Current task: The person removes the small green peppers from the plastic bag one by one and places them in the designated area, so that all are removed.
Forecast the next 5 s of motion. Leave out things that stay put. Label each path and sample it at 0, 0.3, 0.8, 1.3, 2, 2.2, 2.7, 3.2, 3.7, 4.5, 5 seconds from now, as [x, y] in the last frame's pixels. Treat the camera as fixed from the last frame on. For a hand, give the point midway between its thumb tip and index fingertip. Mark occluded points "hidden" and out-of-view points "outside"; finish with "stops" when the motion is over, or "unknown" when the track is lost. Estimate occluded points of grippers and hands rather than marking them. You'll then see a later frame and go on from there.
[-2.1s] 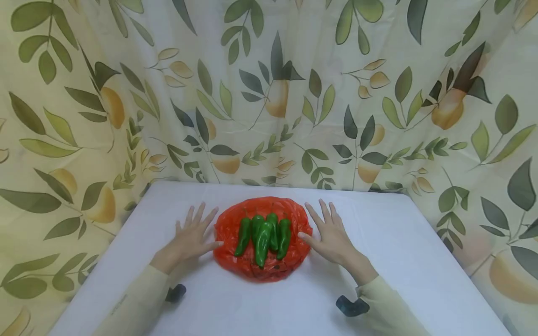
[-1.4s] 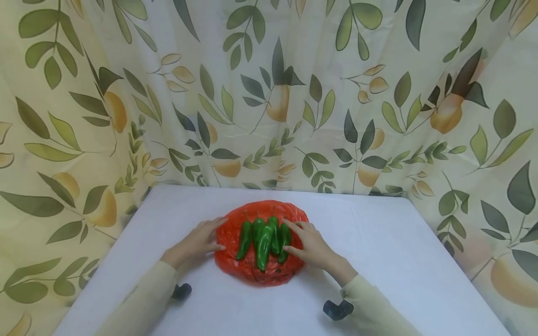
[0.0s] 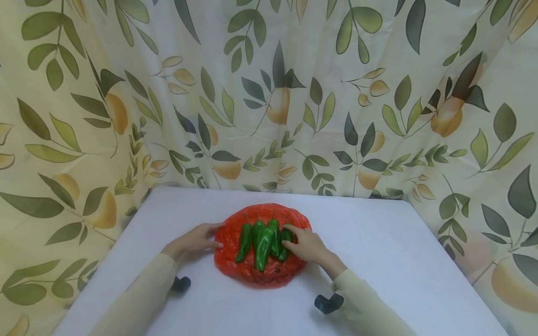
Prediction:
small green pepper: [285, 243] [288, 242] [291, 238] [299, 231] [312, 222] [317, 222] [328, 220] [334, 222] [335, 228] [332, 241] [332, 243]
right hand: [292, 234] [296, 233] [300, 229] [309, 221] [324, 213] [329, 213] [341, 209] [344, 212] [344, 220] [341, 234] [341, 234]

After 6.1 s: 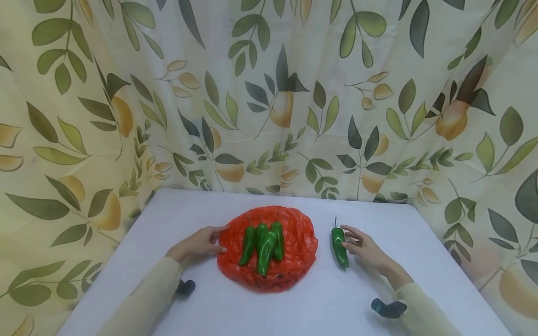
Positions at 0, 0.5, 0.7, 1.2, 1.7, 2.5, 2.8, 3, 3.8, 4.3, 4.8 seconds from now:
small green pepper: [266, 253] [266, 253] [266, 253] [266, 253] [266, 253] [266, 253] [266, 253] [263, 252] [262, 249] [278, 237] [297, 231]
right hand: [349, 234] [352, 226] [349, 222] [331, 220] [311, 229] [284, 249] [280, 250] [277, 250] [271, 250] [284, 237] [305, 229]

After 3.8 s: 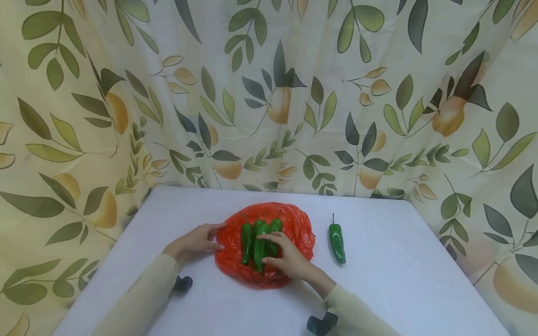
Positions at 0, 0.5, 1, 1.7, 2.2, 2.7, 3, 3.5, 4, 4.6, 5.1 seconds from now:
small green pepper: [260, 245] [275, 234] [295, 228] [323, 225] [338, 227] [347, 230] [354, 233] [356, 243] stops
right hand: [269, 247] [282, 234] [303, 226] [331, 220] [345, 220] [355, 223] [361, 227] [363, 235] stops

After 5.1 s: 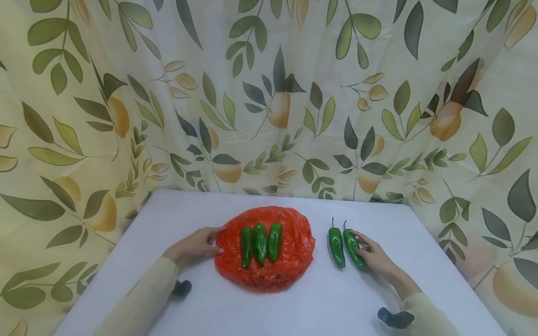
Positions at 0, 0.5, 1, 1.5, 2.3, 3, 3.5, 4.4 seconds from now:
right hand: [363, 239] [363, 237] [362, 228] [345, 221] [311, 225] [289, 232] [284, 231] [280, 235]

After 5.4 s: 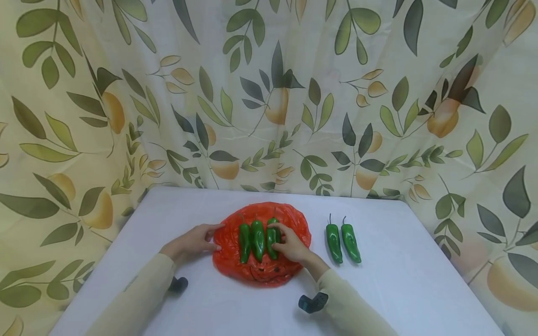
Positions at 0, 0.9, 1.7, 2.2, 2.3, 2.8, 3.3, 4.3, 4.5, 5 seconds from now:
small green pepper: [272, 238] [280, 235] [296, 235] [311, 237] [315, 237] [328, 236] [337, 236] [360, 236] [363, 238] [366, 241]
right hand: [279, 235] [285, 226] [300, 229] [315, 231] [319, 230] [333, 228] [344, 229] [368, 229] [370, 229] [375, 233]

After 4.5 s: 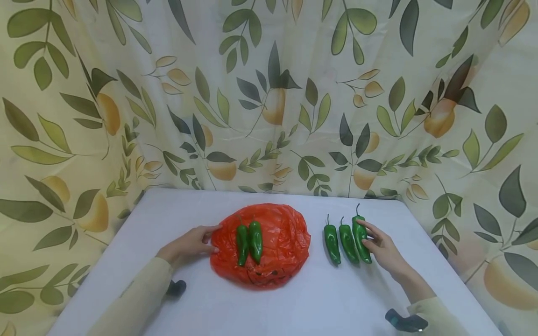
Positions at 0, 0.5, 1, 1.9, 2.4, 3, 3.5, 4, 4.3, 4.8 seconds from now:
right hand: [368, 229] [372, 233] [373, 235] [375, 234] [377, 226] [363, 222] [347, 228] [327, 230] [317, 232] [296, 233]

